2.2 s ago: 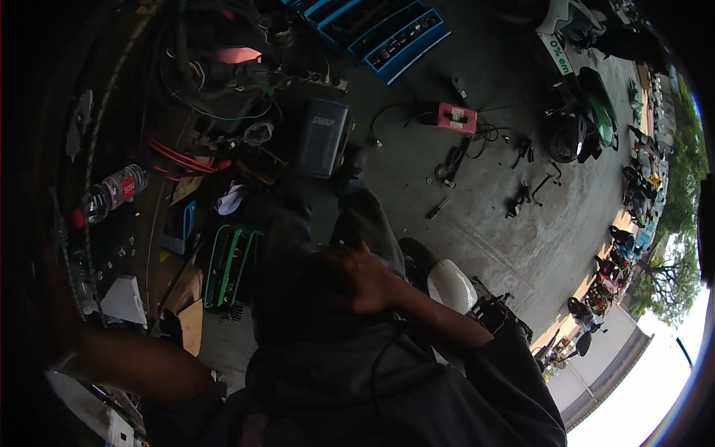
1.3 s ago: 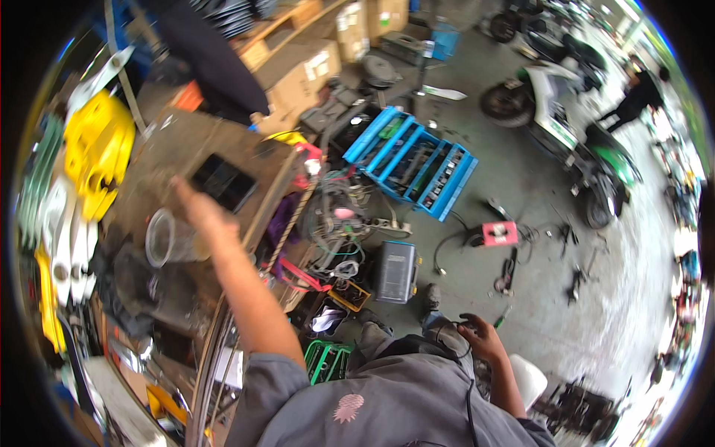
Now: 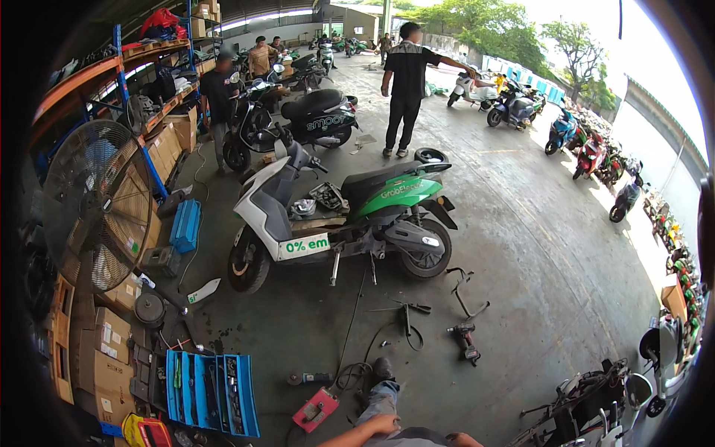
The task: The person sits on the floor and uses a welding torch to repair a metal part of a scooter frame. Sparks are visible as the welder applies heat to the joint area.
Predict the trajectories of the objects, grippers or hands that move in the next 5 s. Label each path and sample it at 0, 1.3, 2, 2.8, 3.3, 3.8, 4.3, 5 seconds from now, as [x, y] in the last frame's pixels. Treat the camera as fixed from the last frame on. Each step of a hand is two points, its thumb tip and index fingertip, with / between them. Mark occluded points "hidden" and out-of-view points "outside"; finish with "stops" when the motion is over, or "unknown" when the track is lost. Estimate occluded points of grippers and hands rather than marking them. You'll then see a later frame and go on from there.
black welding electrode holder with rod: [407, 321] [407, 321] [408, 303] [411, 274] [415, 287] [417, 279] [414, 286] [415, 286]
left hand: [397, 407]/[395, 397] [432, 379]/[431, 384] [367, 299]/[359, 300] [412, 321]/[414, 312] stops
right hand: [437, 440]/[441, 434] [431, 327]/[433, 329] [403, 309]/[405, 310] [408, 285]/[410, 281] [414, 298]/[415, 292] [412, 284]/[413, 287] stops

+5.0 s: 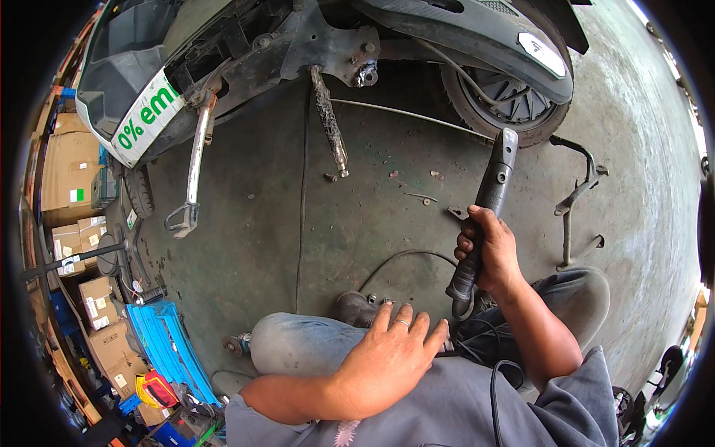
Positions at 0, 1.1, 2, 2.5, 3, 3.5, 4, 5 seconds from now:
black welding electrode holder with rod: [487, 210] [500, 194] [498, 200] [507, 177] [468, 226] [468, 251] [469, 231] [487, 208]
right hand: [474, 205]/[475, 217] [469, 212]/[476, 218] [474, 209]/[477, 219] [471, 214]/[481, 209] [451, 250]/[465, 228] [464, 266]/[472, 247] [454, 250]/[469, 232] [475, 203]/[476, 214]

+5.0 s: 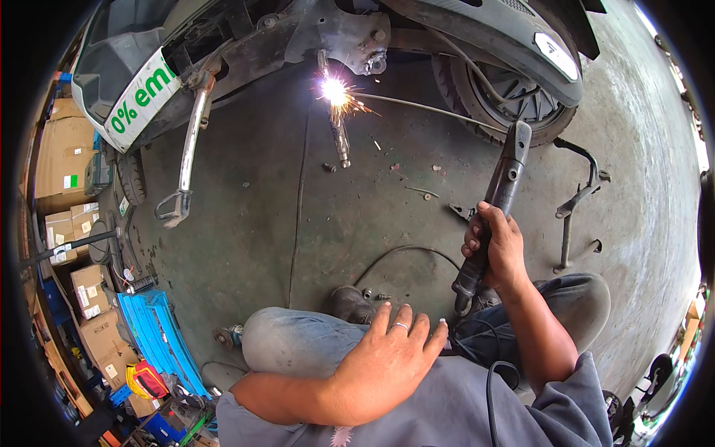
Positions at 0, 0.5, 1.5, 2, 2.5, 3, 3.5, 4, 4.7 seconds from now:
black welding electrode holder with rod: [496, 208] [498, 209] [497, 212] [513, 199] [505, 202] [505, 202] [455, 259] [537, 185] [471, 286]
right hand: [483, 202]/[482, 213] [484, 205]/[484, 215] [485, 209]/[484, 217] [493, 204]/[494, 214] [485, 207]/[483, 216] [483, 207]/[484, 216] [466, 247]/[468, 232] [500, 208]/[507, 213] [479, 281]/[478, 268]

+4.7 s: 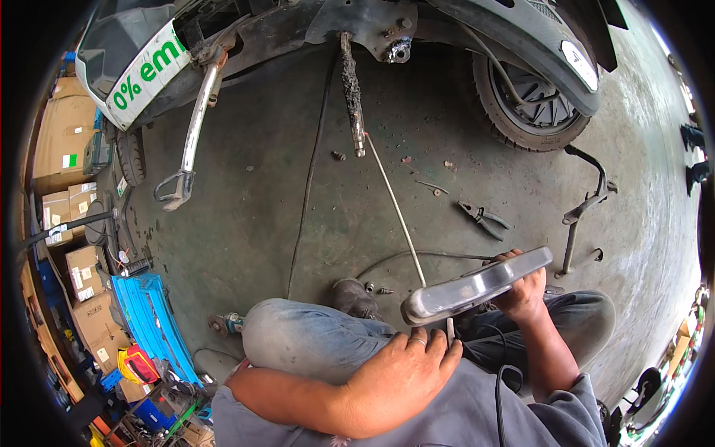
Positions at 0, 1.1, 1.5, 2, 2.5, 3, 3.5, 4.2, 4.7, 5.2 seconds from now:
black welding electrode holder with rod: [480, 286] [470, 268] [470, 271] [498, 257] [528, 161] [529, 161] [528, 161] [526, 158] [546, 152] [536, 154]
right hand: [488, 282]/[489, 269] [481, 261]/[482, 248] [482, 268]/[480, 255] [494, 252]/[500, 245] [502, 184]/[509, 185] [499, 185]/[510, 183] [500, 185]/[509, 181] [500, 183]/[508, 178] [509, 174]/[517, 186] [503, 178]/[512, 186]

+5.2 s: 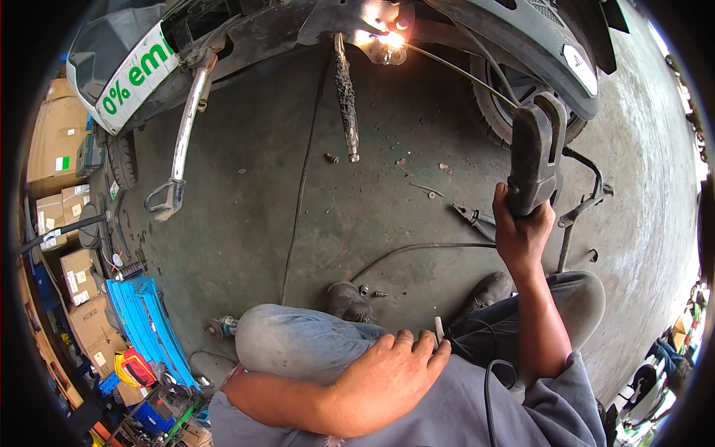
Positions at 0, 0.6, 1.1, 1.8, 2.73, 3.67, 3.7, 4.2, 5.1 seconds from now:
black welding electrode holder with rod: [534, 162] [530, 158] [563, 176] [586, 179] [583, 179] [583, 180] [583, 180] [579, 176] [587, 182]
left hand: [417, 371]/[439, 339] [391, 278]/[387, 265] [338, 196]/[315, 193] stops
right hand: [500, 186]/[509, 194] [498, 183]/[507, 188] [519, 192]/[526, 195] [544, 191]/[551, 195] [541, 191]/[550, 189] [546, 190]/[554, 192] [545, 190]/[553, 192] [543, 189]/[549, 191] [543, 195]/[552, 190]

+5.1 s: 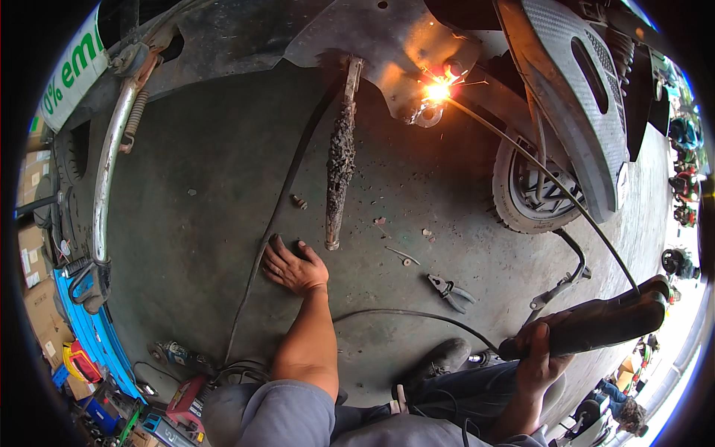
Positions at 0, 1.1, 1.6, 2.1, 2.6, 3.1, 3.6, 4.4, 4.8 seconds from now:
black welding electrode holder with rod: [588, 324] [587, 325] [582, 319] [582, 319] [582, 319] [585, 318] [583, 315] [582, 314] [579, 305]
right hand: [540, 326]/[550, 318] [540, 328]/[544, 322] [535, 322]/[534, 326] [534, 322]/[534, 327] [535, 324]/[535, 325] [537, 322]/[537, 322] [536, 319]/[537, 320] stops

